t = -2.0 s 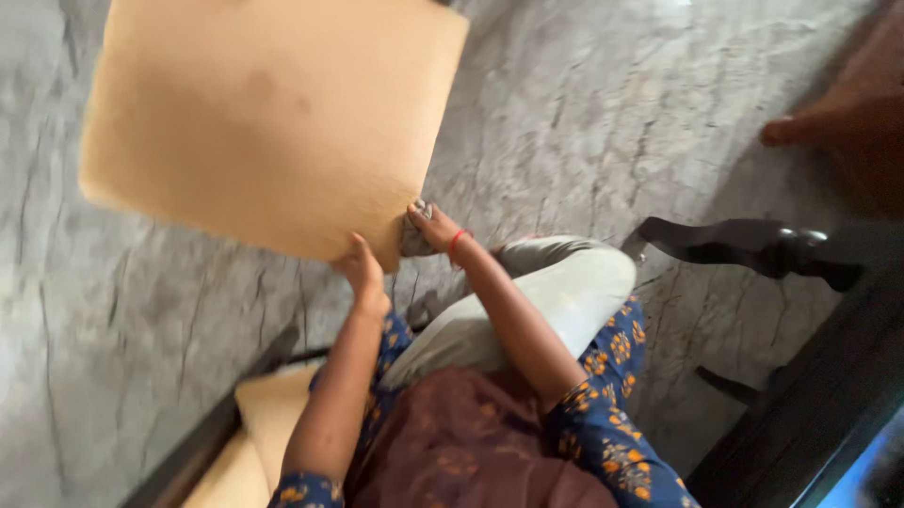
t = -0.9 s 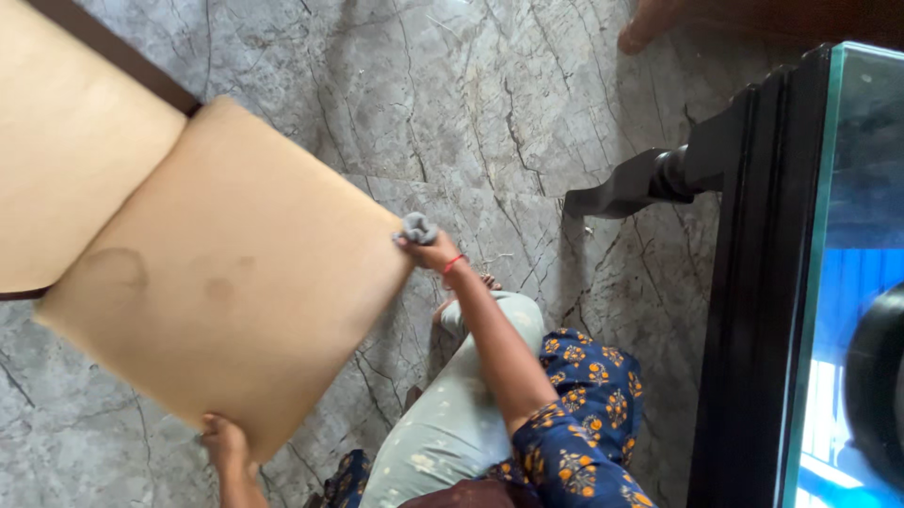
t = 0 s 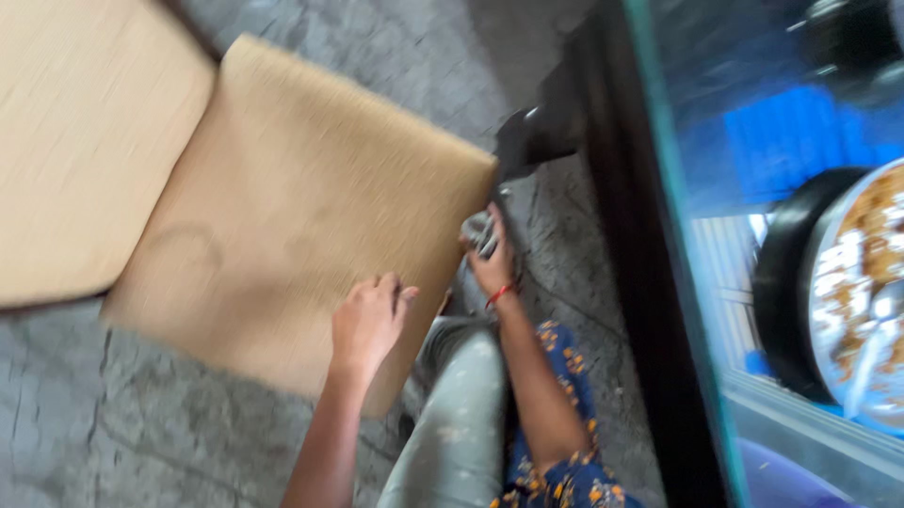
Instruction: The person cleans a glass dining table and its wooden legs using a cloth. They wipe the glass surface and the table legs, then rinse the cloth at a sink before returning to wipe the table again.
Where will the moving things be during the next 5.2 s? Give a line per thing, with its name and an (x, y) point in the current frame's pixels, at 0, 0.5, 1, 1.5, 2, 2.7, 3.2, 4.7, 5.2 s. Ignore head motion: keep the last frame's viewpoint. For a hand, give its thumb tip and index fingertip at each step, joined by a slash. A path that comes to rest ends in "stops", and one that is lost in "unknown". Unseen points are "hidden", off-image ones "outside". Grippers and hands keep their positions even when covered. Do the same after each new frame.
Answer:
grey cleaning cloth: (480, 234) (525, 276) (736, 224) (542, 173) (522, 96) (561, 47) (614, 266) outside outside
dining chair with tan cushions: (299, 226) (412, 143) stops
left hand: (414, 289)/(394, 295) (516, 282)/(505, 272) (725, 220)/(725, 234) (524, 143)/(533, 157) (517, 51)/(518, 63) (541, 33)/(551, 32) (554, 28)/(551, 26) (590, 333)/(589, 348) (566, 295)/(563, 306)
right hand: (461, 240)/(493, 207) (495, 311)/(524, 242) (720, 204)/(810, 173) (545, 202)/(557, 214) (562, 121)/(560, 117) (534, 54)/(561, 35) (593, 266)/(613, 259) outside outside

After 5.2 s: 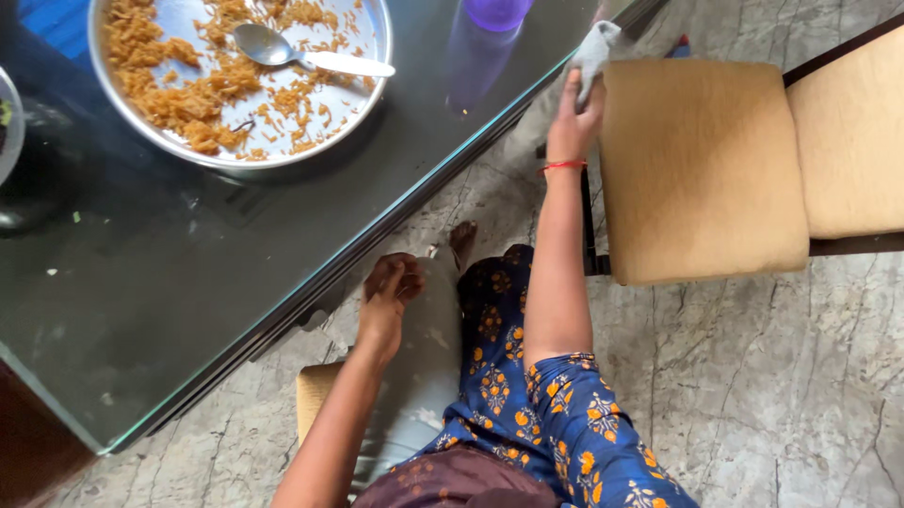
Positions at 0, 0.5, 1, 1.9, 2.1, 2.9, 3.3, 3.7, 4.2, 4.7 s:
grey cleaning cloth: (593, 56) (439, 182) (465, 173) (95, 467) (148, 453) (377, 264) (244, 374) (155, 427) (378, 254) (581, 89)
left hand: (398, 266)/(408, 263) (389, 275)/(398, 270) (350, 289)/(362, 284) (148, 440)/(162, 435) (149, 437)/(167, 431) (242, 385)/(245, 382) (219, 395)/(224, 390) (174, 426)/(177, 418) (321, 339)/(335, 323) (363, 280)/(371, 268)
right hand: (575, 80)/(588, 70) (442, 202)/(455, 176) (456, 166)/(485, 136) (126, 461)/(83, 473) (169, 435)/(133, 452) (375, 246)/(409, 218) (249, 403)/(251, 365) (200, 421)/(149, 440) (409, 242)/(374, 246) (577, 103)/(609, 70)

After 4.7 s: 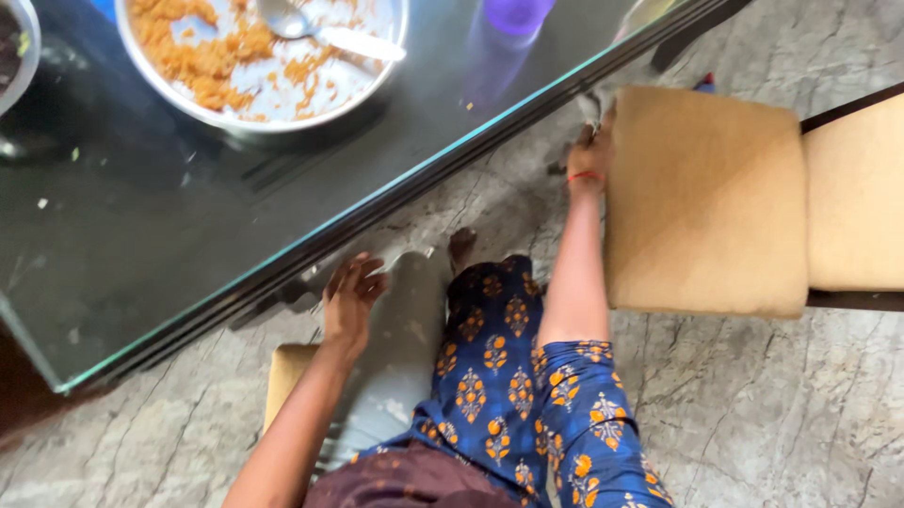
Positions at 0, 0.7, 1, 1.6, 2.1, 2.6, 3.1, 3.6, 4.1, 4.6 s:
grey cleaning cloth: (593, 110) (422, 211) (299, 292) (198, 357) (214, 338) (142, 403) (117, 368) (96, 343) (36, 225) (111, 380)
left hand: (354, 267)/(364, 256) (335, 289)/(343, 283) (251, 336)/(273, 314) (116, 400)/(115, 355) (94, 385)/(97, 345) (162, 415)/(145, 395) (87, 376)/(100, 360) (127, 357)/(70, 341) (72, 238)/(8, 227) (144, 396)/(78, 372)
right hand: (587, 123)/(622, 95) (431, 208)/(435, 195) (297, 296)/(300, 290) (207, 378)/(182, 359) (205, 356)/(202, 343) (170, 424)/(113, 391) (91, 449)/(49, 448) (60, 354)/(54, 333) (80, 357)/(76, 338) (76, 357)/(66, 341)

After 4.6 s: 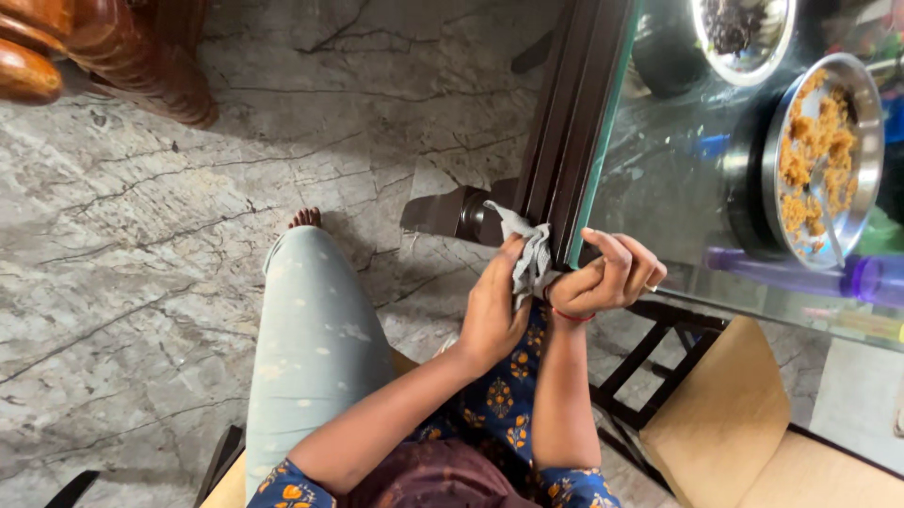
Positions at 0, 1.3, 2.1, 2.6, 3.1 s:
grey cleaning cloth: (528, 257) (518, 216) (577, 119) (548, 157) (586, 17)
left hand: (524, 284)/(521, 231) (513, 247)/(508, 209) (578, 139)/(563, 109) (563, 169)/(553, 150) (601, 23)/(576, 18)
right hand: (600, 253)/(591, 230) (604, 255)/(590, 242) (608, 214)/(622, 182) (624, 117)/(625, 39) (640, 22)/outside

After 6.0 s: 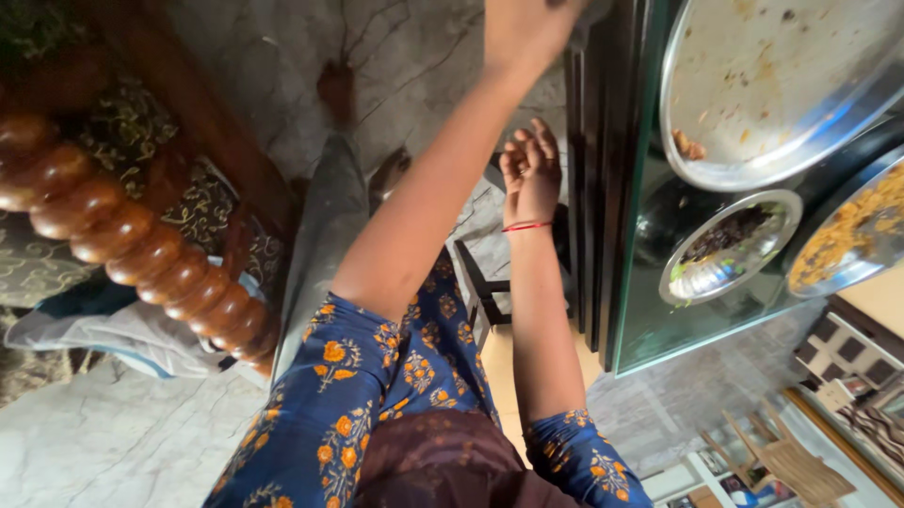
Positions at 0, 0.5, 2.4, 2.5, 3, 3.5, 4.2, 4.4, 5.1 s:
grey cleaning cloth: (590, 14) (580, 178) outside outside (429, 115) outside outside outside outside
left hand: outside (592, 195)/(559, 166) outside outside (416, 123)/(400, 106) outside (381, 22)/(386, 11) outside (388, 21)/(401, 13)
right hand: (531, 139)/(536, 122) (555, 208)/(548, 193) (483, 96)/(484, 79) (485, 97)/(485, 81) (456, 140)/(450, 128) outside outside outside outside

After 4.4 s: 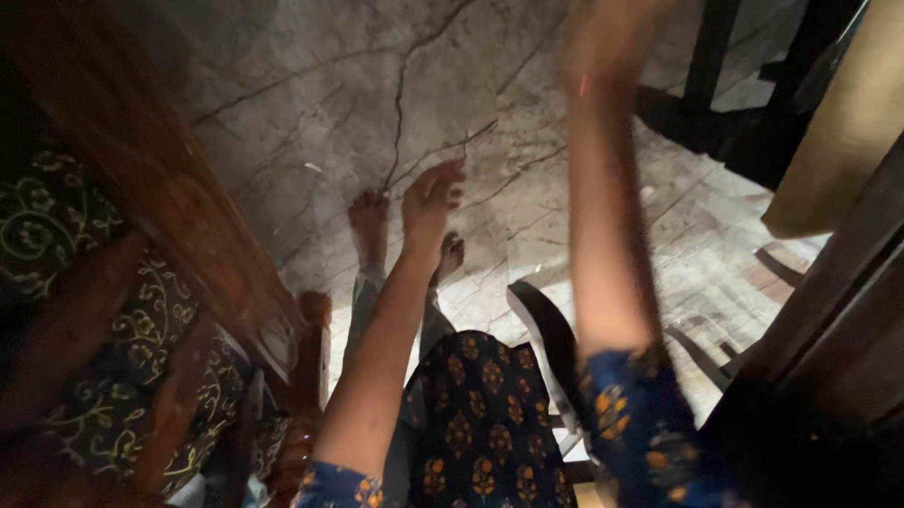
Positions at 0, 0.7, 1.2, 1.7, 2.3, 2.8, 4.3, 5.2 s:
grey cleaning cloth: (591, 54) (713, 77) (520, 106) (515, 315) outside outside outside (573, 485)
left hand: (448, 175)/(461, 164) (461, 210)/(476, 201) (461, 225)/(474, 215) (455, 361)/(452, 337) outside outside outside outside
right hand: outside (719, 70)/(726, 39) (523, 129)/(533, 104) (531, 336)/(523, 316) outside outside outside (590, 454)/(613, 445)

